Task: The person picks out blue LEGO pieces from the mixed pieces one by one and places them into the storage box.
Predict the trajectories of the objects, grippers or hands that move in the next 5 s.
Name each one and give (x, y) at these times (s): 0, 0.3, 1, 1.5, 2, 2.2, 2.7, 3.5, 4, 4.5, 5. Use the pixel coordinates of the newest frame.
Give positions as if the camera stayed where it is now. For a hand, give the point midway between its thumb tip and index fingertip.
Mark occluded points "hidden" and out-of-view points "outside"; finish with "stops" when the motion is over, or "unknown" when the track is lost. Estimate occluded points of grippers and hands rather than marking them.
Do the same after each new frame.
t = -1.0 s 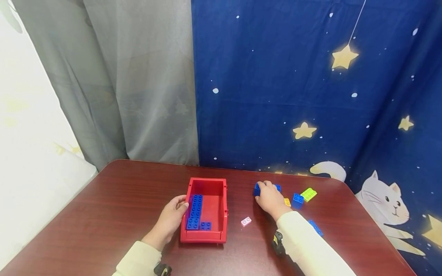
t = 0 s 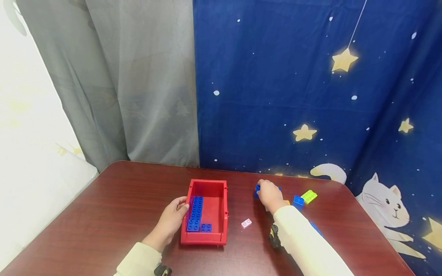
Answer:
tall square blue LEGO brick: (258, 191) (258, 191) (254, 190) (245, 187) (237, 188) (233, 191) (224, 198) (215, 204) (210, 208) (206, 212) (205, 214)
right hand: (255, 189) (254, 190) (250, 187) (241, 184) (232, 188) (229, 190) (220, 197) (209, 204) (204, 208) (200, 212) (199, 214)

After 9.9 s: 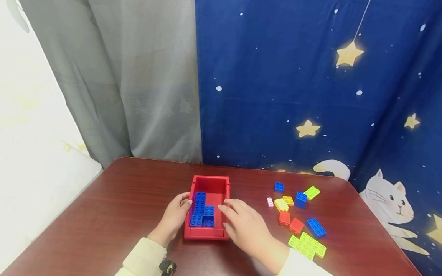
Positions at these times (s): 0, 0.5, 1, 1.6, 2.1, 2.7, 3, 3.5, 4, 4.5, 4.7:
flat rectangular blue LEGO piece: (316, 228) (316, 228) (316, 228) (316, 228) (316, 228) (316, 228) (316, 228) (312, 222) (311, 219) stops
right hand: (217, 217) (231, 218) (246, 216) (267, 214) (288, 216) (299, 222) (303, 223) (306, 223) stops

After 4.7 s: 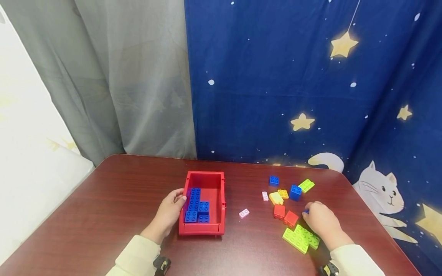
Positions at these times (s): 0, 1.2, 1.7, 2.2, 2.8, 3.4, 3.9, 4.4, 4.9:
flat rectangular blue LEGO piece: (307, 212) (277, 203) (250, 201) (230, 198) (211, 200) (204, 203) (203, 206) (203, 208) (201, 210)
right hand: (302, 215) (269, 203) (243, 201) (222, 197) (203, 199) (200, 202) (199, 204) (198, 207) (198, 208)

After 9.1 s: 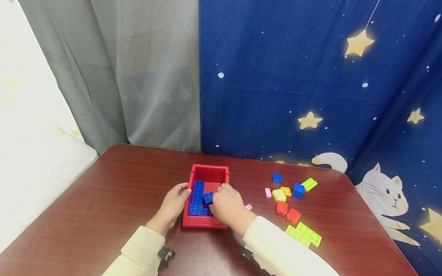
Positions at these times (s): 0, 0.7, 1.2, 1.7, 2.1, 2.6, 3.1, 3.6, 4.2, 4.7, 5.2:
right hand: (209, 205) (209, 206) (208, 207) (210, 206) (209, 207) (213, 211) (223, 213) (251, 205) (284, 192) (291, 189) (289, 190)

